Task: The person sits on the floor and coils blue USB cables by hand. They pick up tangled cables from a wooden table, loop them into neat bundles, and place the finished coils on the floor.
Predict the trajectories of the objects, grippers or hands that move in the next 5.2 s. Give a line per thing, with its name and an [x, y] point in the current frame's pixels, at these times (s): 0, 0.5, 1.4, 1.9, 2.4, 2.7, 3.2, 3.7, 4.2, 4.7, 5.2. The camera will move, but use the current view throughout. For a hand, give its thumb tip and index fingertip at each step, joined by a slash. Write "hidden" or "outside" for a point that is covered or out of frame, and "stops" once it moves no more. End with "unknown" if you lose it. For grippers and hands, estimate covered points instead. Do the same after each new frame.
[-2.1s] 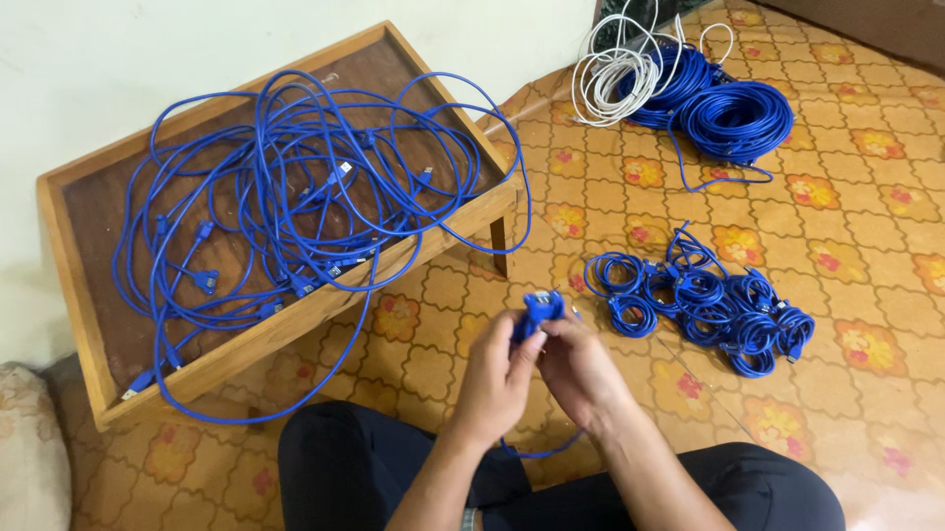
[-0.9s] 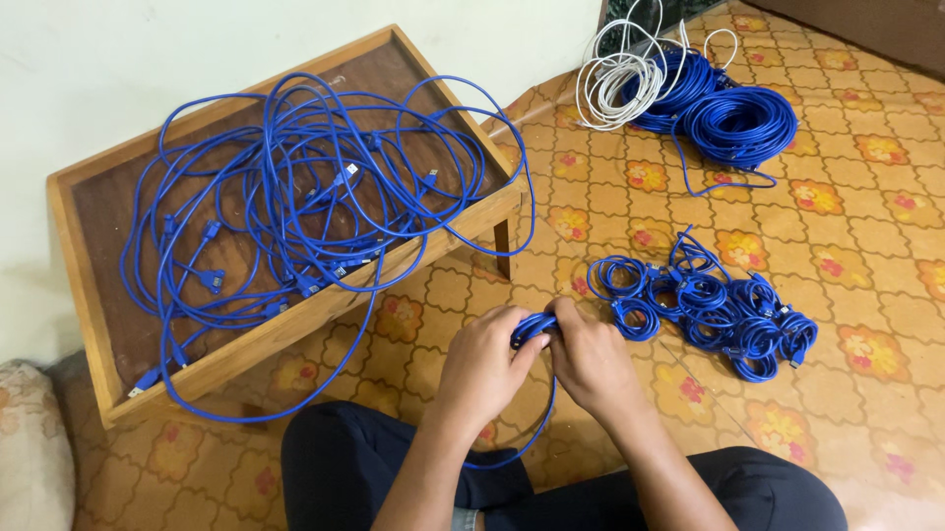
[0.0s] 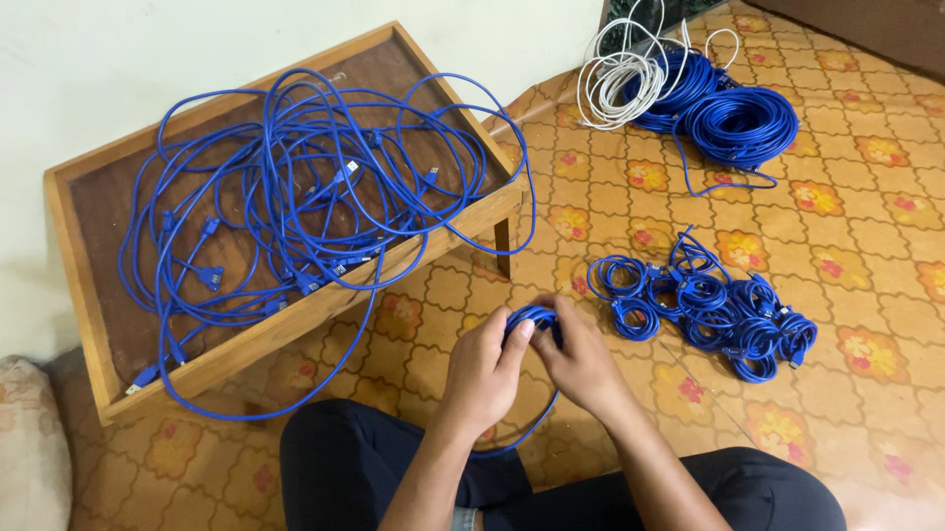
coiled blue USB cable: [532, 322] [532, 334] [553, 322] [548, 326] [551, 323] [537, 316] [524, 328] [529, 334] [543, 349] [564, 324] [576, 326]
left hand: [530, 324]/[518, 337] [544, 342]/[522, 343] [541, 330]/[542, 302] [528, 323]/[546, 325] [559, 365]/[550, 316] [547, 345]/[537, 317] [512, 340]/[523, 333] [525, 341]/[535, 345] [543, 363]/[554, 353] [545, 335]/[536, 319] [531, 329]/[541, 302]
right hand: [533, 327]/[536, 305] [538, 341]/[535, 316] [564, 314]/[561, 321] [554, 316]/[550, 326] [559, 330]/[544, 333] [542, 317]/[536, 336] [545, 333]/[550, 273] [539, 326]/[530, 315] [527, 354]/[526, 325] [580, 296]/[569, 292] [604, 303]/[588, 296]

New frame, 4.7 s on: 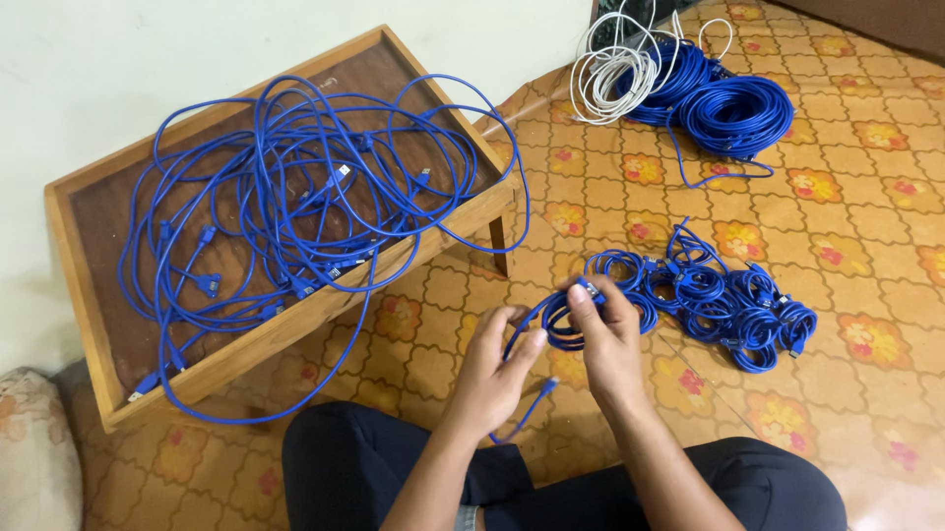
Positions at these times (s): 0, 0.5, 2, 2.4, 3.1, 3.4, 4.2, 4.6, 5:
coiled blue USB cable: [558, 319] [569, 321] [577, 318] [560, 321] [533, 328] [432, 288] [488, 328] [519, 350] [534, 351]
left hand: [538, 330]/[530, 314] [524, 325]/[534, 298] [547, 333]/[539, 333] [544, 327]/[536, 297] [520, 342]/[517, 318] [426, 308]/[415, 288] [470, 327]/[480, 311] [506, 341]/[515, 334] [517, 336]/[517, 321]
right hand: [573, 291]/[563, 287] [597, 297]/[581, 291] [604, 302]/[594, 290] [585, 307]/[572, 294] [556, 311]/[542, 298] [508, 351]/[511, 325] [620, 284]/[598, 271] [523, 356]/[528, 311] [529, 368]/[526, 311]

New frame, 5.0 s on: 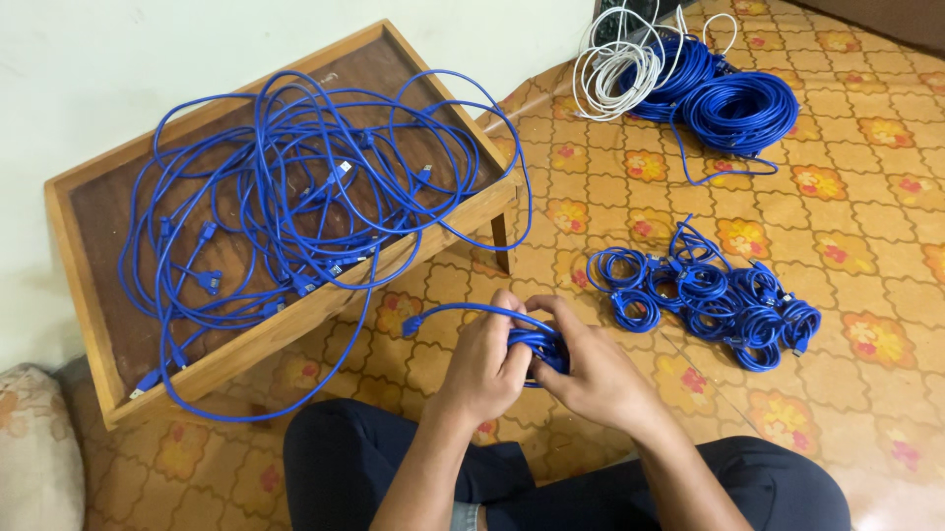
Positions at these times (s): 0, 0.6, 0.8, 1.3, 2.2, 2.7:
coiled blue USB cable: [536, 350] [521, 347] [521, 345] [518, 342] [556, 327] [545, 323]
left hand: [519, 334]/[520, 319] [471, 285]/[493, 303] [457, 292]/[481, 315] [424, 295]/[455, 311] [565, 356]/[545, 299] [526, 320]/[523, 296]
right hand: [531, 367]/[528, 308] [524, 356]/[529, 331] [523, 351]/[526, 329] [514, 348]/[518, 338] [567, 334]/[568, 315] [543, 328]/[553, 312]

